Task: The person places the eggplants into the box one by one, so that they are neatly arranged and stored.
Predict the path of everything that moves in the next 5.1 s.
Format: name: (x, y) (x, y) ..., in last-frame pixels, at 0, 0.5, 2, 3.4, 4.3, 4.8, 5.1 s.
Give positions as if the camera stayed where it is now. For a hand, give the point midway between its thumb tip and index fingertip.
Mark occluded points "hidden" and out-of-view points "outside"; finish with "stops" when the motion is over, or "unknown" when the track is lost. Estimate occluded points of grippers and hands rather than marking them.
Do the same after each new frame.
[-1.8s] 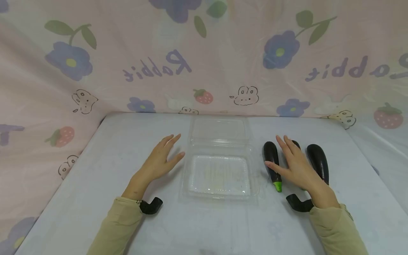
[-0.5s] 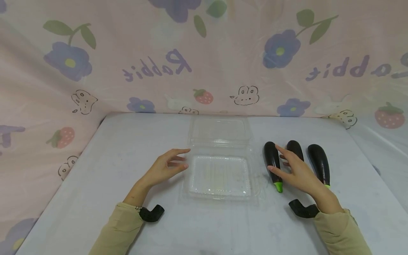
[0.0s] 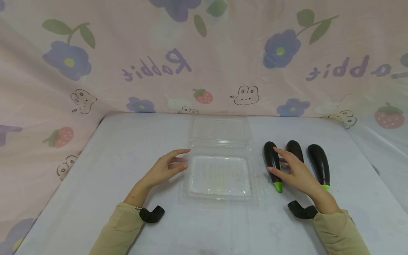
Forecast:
dark eggplant with green stem: (273, 164) (273, 163) (276, 156) (265, 143) (252, 145) (242, 149) (238, 153)
right hand: (275, 159) (274, 162) (276, 156) (265, 142) (252, 144) (242, 150) (238, 154)

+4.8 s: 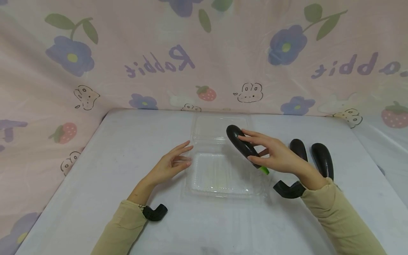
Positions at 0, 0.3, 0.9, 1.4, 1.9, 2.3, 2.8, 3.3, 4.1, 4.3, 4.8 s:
dark eggplant with green stem: (245, 148) (241, 151) (233, 159) (229, 166) (226, 173) (222, 176) stops
right hand: (246, 149) (241, 153) (233, 161) (228, 169) (224, 175) (222, 178) (223, 178) (227, 175) (240, 165) (246, 163) (256, 156)

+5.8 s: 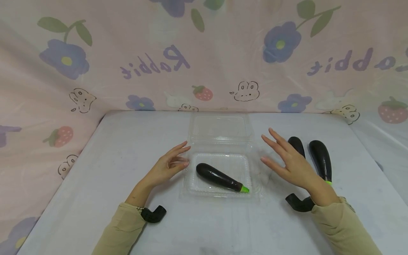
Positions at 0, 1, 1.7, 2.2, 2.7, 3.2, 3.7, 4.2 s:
dark eggplant with green stem: (299, 156) (299, 156) (299, 156) (297, 158) (296, 157) (293, 153) (288, 150) (280, 145)
right hand: (266, 150) (281, 149) (291, 151) (293, 152) (294, 153) (292, 150) (286, 148) (278, 146)

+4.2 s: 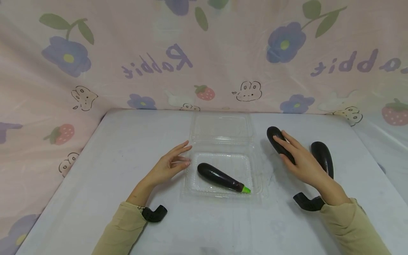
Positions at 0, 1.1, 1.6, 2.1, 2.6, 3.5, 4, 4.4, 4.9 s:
dark eggplant with green stem: (283, 147) (259, 145) (250, 146) (243, 150) (235, 155) (226, 165) (223, 171) stops
right hand: (280, 147) (256, 147) (247, 149) (239, 152) (231, 159) (222, 168) (221, 175) (227, 173) (234, 168)

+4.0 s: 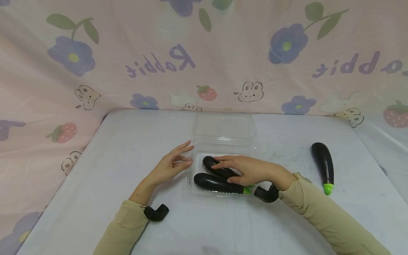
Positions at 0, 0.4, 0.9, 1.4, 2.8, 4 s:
right hand: (222, 175) (229, 173) (236, 167) (246, 164) (288, 160) (308, 161)

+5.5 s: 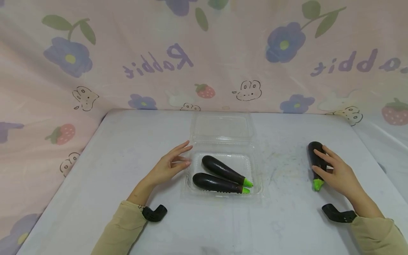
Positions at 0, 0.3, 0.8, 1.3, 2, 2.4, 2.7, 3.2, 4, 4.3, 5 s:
dark eggplant with green stem: (318, 163) (314, 162) (306, 161) (292, 157) (277, 156) (270, 156) (264, 158) (255, 159) (243, 161) (241, 162) (235, 160)
right hand: (318, 159) (314, 158) (306, 157) (292, 156) (277, 154) (269, 154) (263, 157) (253, 160) (241, 162) (238, 163) (234, 162)

